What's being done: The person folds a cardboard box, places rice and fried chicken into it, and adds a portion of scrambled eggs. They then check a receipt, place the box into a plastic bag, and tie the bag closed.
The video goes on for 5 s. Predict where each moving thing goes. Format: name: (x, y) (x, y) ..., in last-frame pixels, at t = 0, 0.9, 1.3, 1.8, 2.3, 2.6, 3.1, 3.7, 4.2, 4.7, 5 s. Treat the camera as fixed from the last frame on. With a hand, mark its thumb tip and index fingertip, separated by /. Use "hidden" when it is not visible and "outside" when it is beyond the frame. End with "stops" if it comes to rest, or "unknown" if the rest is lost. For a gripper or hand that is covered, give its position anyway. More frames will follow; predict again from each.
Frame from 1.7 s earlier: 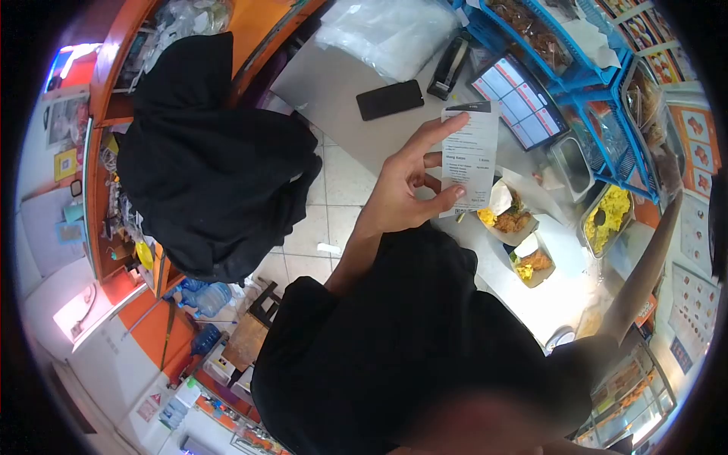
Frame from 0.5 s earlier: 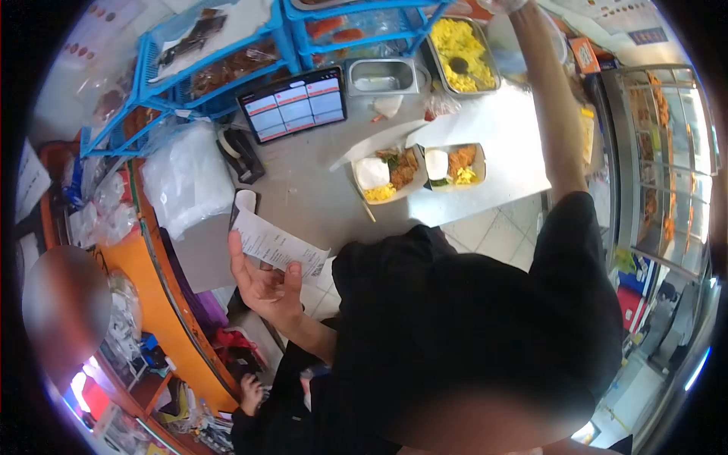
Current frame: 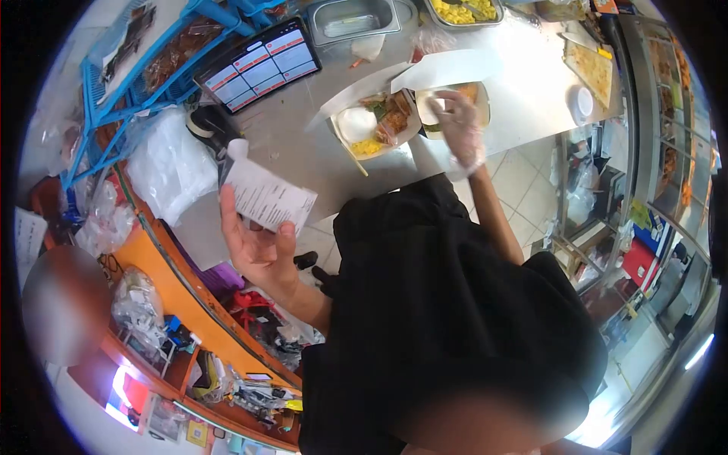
white paper receipt: (268, 193) (513, 78) (566, 74) (504, 99) (268, 260) (300, 189) (299, 178) stops
pale yellow pen: (356, 160) (356, 160) (356, 160) (356, 160) (338, 144) (351, 190) (335, 199) (319, 199) stops
left hand: (293, 218)/(224, 186) (525, 101)/(509, 62) (572, 91)/(563, 60) (506, 110)/(501, 75) (292, 276)/(241, 238) (310, 196)/(293, 168) (312, 189)/(290, 163) (313, 187)/(288, 163) (307, 184)/(292, 160) (310, 186)/(291, 161) (313, 190)/(292, 163)
right hand: (431, 96)/(438, 91) (514, 130)/(525, 113) (616, 153)/(619, 137) (525, 97)/(521, 91) (349, 163)/(344, 146) (354, 190)/(347, 183) (322, 191)/(321, 194) (303, 192)/(307, 189) stops

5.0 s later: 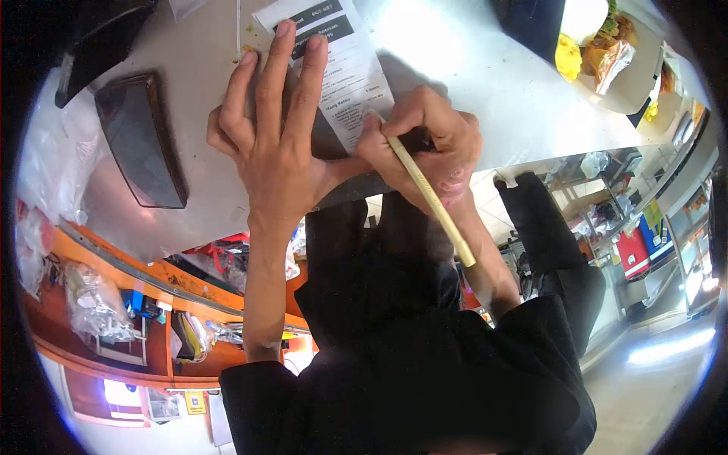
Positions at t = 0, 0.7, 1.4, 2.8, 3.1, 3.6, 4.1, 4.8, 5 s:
white paper receipt: (344, 77) (327, 64) stops
pale yellow pen: (425, 189) (418, 83) outside stops
orange and blue takeaway box: (586, 48) (548, 40) (548, 85) (518, 30) (540, 49) (532, 50) (551, 80) (274, 192) (275, 192)
left hand: (374, 127)/(323, 48) (398, 145)/outside (474, 18)/outside outside (603, 15)/(600, 5) (632, 35)/(603, 17) (518, 134)/(606, 53) (292, 238)/(206, 204) (298, 243)/(216, 201)
right hand: (359, 130)/(387, 136) (534, 131)/(552, 104) (610, 184)/(597, 157) (581, 41)/(585, 38) (621, 68)/(621, 72) (590, 43)/(595, 42) (628, 68)/(636, 63) unknown

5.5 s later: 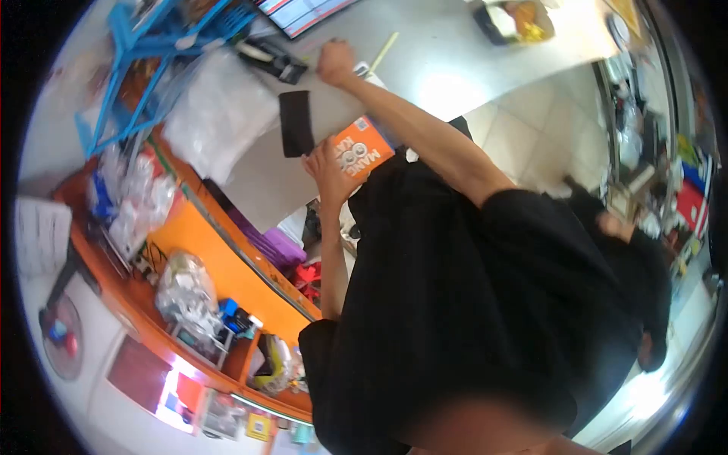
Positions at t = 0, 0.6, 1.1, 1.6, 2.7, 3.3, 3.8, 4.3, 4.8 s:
orange and blue takeaway box: (357, 152) (387, 186) (366, 145) (345, 133) stops
orange and blue takeaway box: (515, 22) (515, 22) (512, 22) (524, 26) (503, 67) (504, 59) (491, 50) (485, 52) (485, 51)
left hand: (366, 170)/(333, 132) (362, 210)/(355, 147) (372, 162)/(340, 115) (374, 118)/(329, 113) (446, 51)/(431, 51) (477, 54)/(448, 46) (462, 35)/(451, 22) (460, 22)/(452, 22) (480, 35)/(465, 14)
right hand: (316, 61)/(318, 57) (365, 158)/(372, 122) (470, 32)/(481, 22) (499, 54)/(504, 43) (534, 58)/(534, 60) (535, 48)/(533, 56) (504, 25)/(499, 12) (495, 21)/(496, 22) (496, 25)/(497, 20)

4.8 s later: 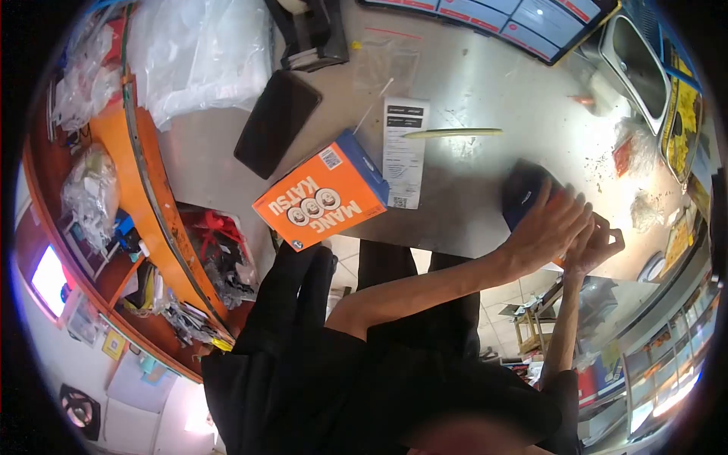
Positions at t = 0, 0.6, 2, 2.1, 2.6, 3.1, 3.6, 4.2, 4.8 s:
orange and blue takeaway box: (548, 216) (551, 221) (507, 295) (471, 332) (341, 434) (281, 263) (256, 285) stops
clear plastic bag: hidden hidden hidden hidden hidden hidden (225, 6) (144, 45) (132, 408)
left hand: (570, 228)/(586, 200) (555, 228)/(583, 205) (484, 316)/(552, 272) (447, 346)/(521, 310) (331, 427)/(317, 448) (306, 275)/(224, 243) outside outside (178, 432)/(163, 404)
right hand: (587, 216)/(594, 214) (306, 45)/(309, 39) (592, 331)/(598, 331) (552, 371)/(562, 373) (387, 340)/(408, 327) (206, 30)/(183, 36) (216, 20)/(212, 8) unknown

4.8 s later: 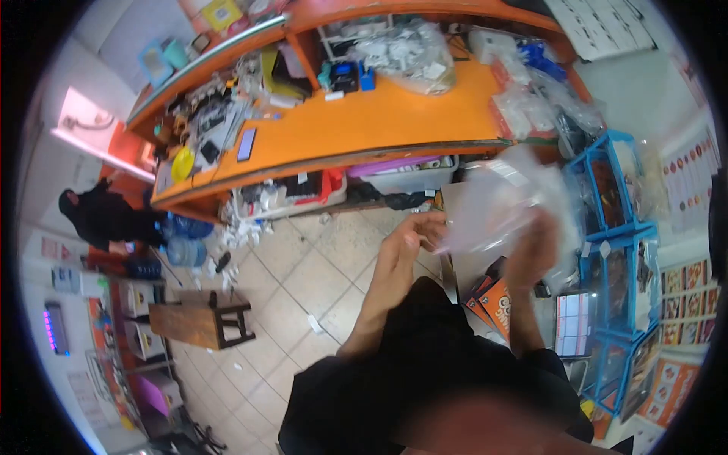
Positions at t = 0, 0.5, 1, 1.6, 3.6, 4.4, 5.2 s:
orange and blue takeaway box: (500, 307) (500, 307) (500, 307) (500, 307) (500, 307) (503, 304) (445, 276)
clear plastic bag: (495, 207) (372, 237) (403, 258) (406, 233) (437, 262) (370, 244) (424, 217)
left hand: (405, 237)/(431, 219) (383, 239)/(372, 223) (393, 237)/(387, 230) (401, 256)/(406, 253) (367, 266)/(364, 275) (328, 245)/(338, 262) (426, 235)/(434, 225)
right hand: (526, 217)/(528, 208) (432, 267)/(436, 246) (448, 229)/(442, 232) (411, 255)/(412, 260) (501, 237)/(509, 252) (474, 308)/(506, 278) (430, 284)/(451, 231)

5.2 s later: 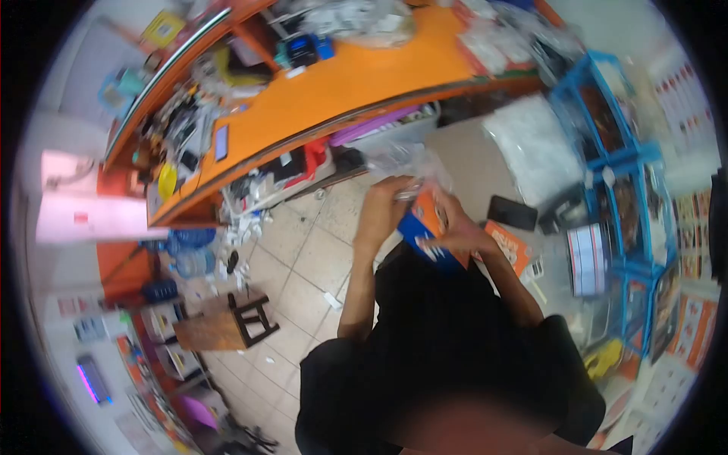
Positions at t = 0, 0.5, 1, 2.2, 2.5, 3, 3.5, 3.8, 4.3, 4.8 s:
orange and blue takeaway box: (507, 249) (507, 249) (507, 249) (534, 210) (478, 148) (462, 170) (455, 174) stops
orange and blue takeaway box: (435, 230) (503, 171) (512, 175) (502, 164) hidden hidden hidden hidden hidden hidden
clear plastic bag: (407, 171) (451, 167) (473, 193) (460, 177) (456, 165) (462, 160) (469, 175) stops
left hand: (406, 189)/(412, 176) (447, 224)/(444, 226) (478, 242)/(475, 231) (479, 116)/(483, 109) (469, 107)/(473, 99) (485, 107)/(489, 101) (555, 112)/(555, 109) (574, 122)/(573, 114) (566, 94)/(572, 93) (553, 109)/(555, 105)
right hand: (422, 240)/(434, 180) (504, 158)/(517, 165) (484, 170)/(496, 165) (519, 217)/(557, 197) (462, 145)/(498, 143) (467, 178)/(484, 163) (539, 304)/(538, 306) (513, 317)/(508, 319) stops

